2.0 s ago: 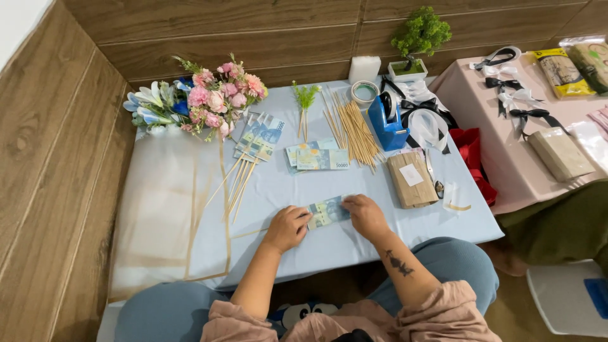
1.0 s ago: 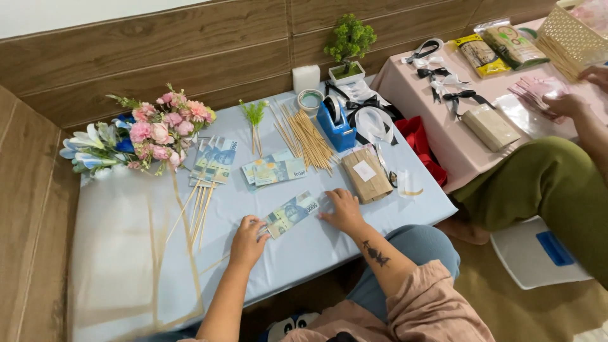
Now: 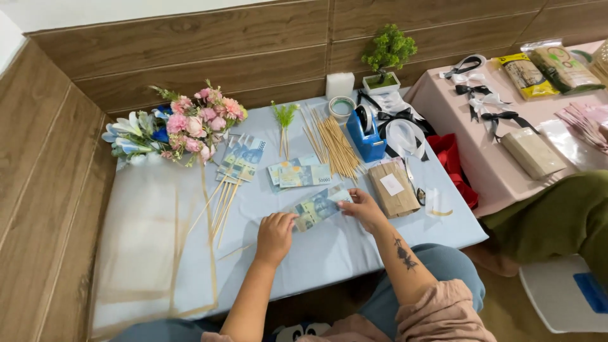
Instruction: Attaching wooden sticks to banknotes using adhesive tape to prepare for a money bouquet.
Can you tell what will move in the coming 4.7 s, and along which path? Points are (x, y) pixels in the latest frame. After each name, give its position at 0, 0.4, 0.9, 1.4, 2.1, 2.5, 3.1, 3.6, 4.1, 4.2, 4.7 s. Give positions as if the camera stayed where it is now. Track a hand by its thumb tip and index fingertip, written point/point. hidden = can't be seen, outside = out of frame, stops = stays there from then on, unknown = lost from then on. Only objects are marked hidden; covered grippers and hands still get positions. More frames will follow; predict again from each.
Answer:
banknote taped to a wooden stick: (318, 207) (323, 202) (321, 221) (322, 227) (238, 153) (236, 156) hidden hidden hidden hidden hidden
blue 50000 banknote: (305, 176) (305, 176) (305, 176) (305, 176) (305, 176) (305, 176) (302, 174) (300, 181) (323, 211) stops
left hand: (293, 222)/(297, 215) (300, 220)/(291, 203) (299, 227)/(295, 227) (299, 242)/(296, 240) (220, 206)/(221, 197) (246, 218)/(247, 208) (248, 227)/(249, 220) stops
right hand: (337, 204)/(343, 195) (338, 200)/(344, 199) (335, 215)/(336, 206) (335, 222)/(333, 208) (332, 217)/(338, 198) (332, 215)/(339, 197) (324, 185)/(323, 179) (310, 193)/(306, 184) (337, 218)/(338, 216) (340, 217)/(337, 210) (337, 167)/(334, 162)

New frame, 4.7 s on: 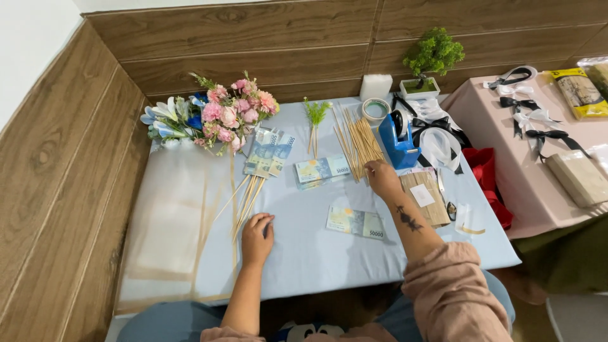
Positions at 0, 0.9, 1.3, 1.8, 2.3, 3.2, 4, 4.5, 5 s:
long wooden stick: hidden (368, 127) (342, 172) (286, 208) (293, 215) (310, 222) (305, 206) (309, 205) (323, 199)
left hand: (272, 225)/(275, 218) (272, 222)/(275, 215) (278, 225)/(280, 215) (300, 216)/(300, 213) (306, 215)/(309, 211) (308, 226)/(311, 222) (300, 211)/(301, 210) (304, 213)/(304, 211) (313, 211)/(316, 204)
right hand: (368, 172)/(365, 168) (382, 168)/(383, 169) (372, 209)/(369, 206) (347, 228)/(344, 227) (349, 216)/(347, 215) (363, 207)/(361, 197) (416, 141)/(424, 145) (412, 155)/(417, 157) (420, 157)/(427, 158)

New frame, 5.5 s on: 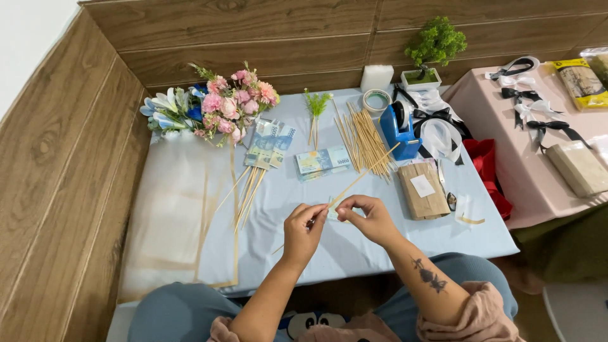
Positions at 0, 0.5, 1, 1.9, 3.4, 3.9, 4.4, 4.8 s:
long wooden stick: (337, 198) (340, 200) (342, 205) (340, 212) (342, 207) (343, 216) (325, 204) (298, 214)
piece of clear tape: (335, 210) (335, 205) (335, 213) (334, 218) (337, 214) (337, 226) hidden hidden
left hand: (326, 211)/(328, 205) (325, 212)/(330, 206) (329, 219)/(332, 216) (329, 222)/(334, 222) (336, 222)/(337, 219) (334, 232)/(337, 237) (320, 215)/(320, 211) (291, 222)/(295, 214)
right hand: (336, 213)/(337, 213) (339, 204)/(341, 208) (337, 211)/(339, 198) (337, 217)/(340, 214) (340, 207)/(342, 210) (335, 224)/(336, 227) (352, 193)/(345, 205) (377, 222)/(373, 210)

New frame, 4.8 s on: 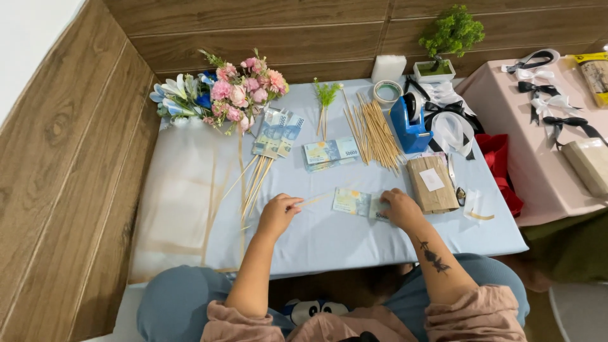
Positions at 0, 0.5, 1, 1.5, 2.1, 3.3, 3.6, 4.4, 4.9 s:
blue 50000 banknote: (361, 204) (351, 203) (348, 199) stops
long wooden stick: (306, 202) (313, 208) stops
bunch of banknotes on sticks: (276, 135) (276, 135) (276, 135) (277, 135) (267, 124) (265, 129) (264, 125) (272, 131) (282, 140)
left hand: (298, 210)/(303, 203) (302, 214)/(302, 211) (250, 178)/(252, 169) (259, 174)/(256, 173) (257, 166)/(254, 164) (256, 171)/(255, 166) (259, 170)/(255, 164) (254, 169)/(253, 165) (316, 214)/(317, 206)
right hand: (385, 214)/(382, 201) (372, 208)/(370, 194) (370, 207)/(363, 201) (371, 206)/(362, 199) (370, 206)/(362, 197) (369, 208)/(363, 197) (369, 207)/(362, 197) (368, 207)/(366, 204) (372, 200)/(372, 199)

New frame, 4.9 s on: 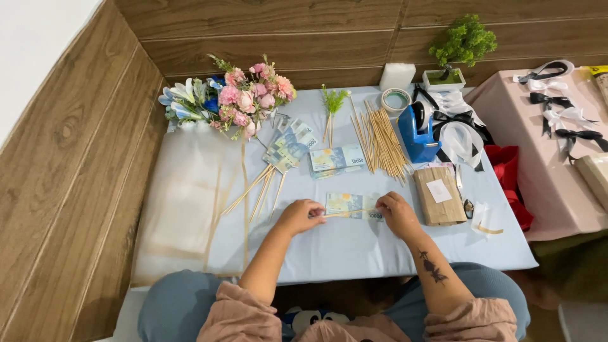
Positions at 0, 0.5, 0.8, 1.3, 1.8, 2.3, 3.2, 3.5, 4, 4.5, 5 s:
blue 50000 banknote: (353, 205) (351, 219) (352, 214) stops
long wooden stick: (318, 217) (307, 211) (316, 217) stops
left hand: (322, 222)/(323, 213) (306, 214)/(308, 211) (316, 219)/(319, 217) (318, 220)/(325, 218) (316, 220)/(325, 219) (317, 221)/(324, 219) stops
right hand: (379, 209)/(379, 208) (376, 222)/(373, 209) (376, 221)/(377, 205) (376, 220)/(376, 214) (378, 214)/(378, 212) (376, 214)/(378, 213) (377, 214)/(380, 212) (377, 214)/(380, 213) (434, 156)/(435, 152) (429, 134)/(432, 139) (431, 146)/(437, 149)

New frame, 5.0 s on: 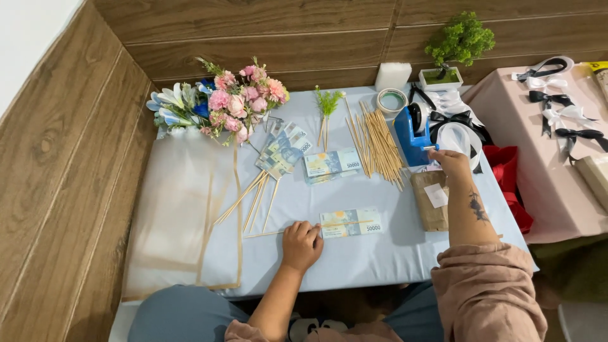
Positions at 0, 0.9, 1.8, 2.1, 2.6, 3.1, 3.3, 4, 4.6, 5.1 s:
piece of clear tape: (428, 148) (409, 183) (378, 217) (375, 218) (371, 221) (379, 217) (369, 222) (373, 221) (368, 222) (368, 222)
right hand: (430, 152)/(435, 155) (406, 189)/(414, 165) (369, 220)/(377, 217) (370, 220)/(377, 217) (369, 225)/(376, 221) (378, 216)/(385, 215) (370, 225)/(369, 223) (380, 215)/(376, 212) (381, 224)/(368, 223) (434, 153)/(436, 146)

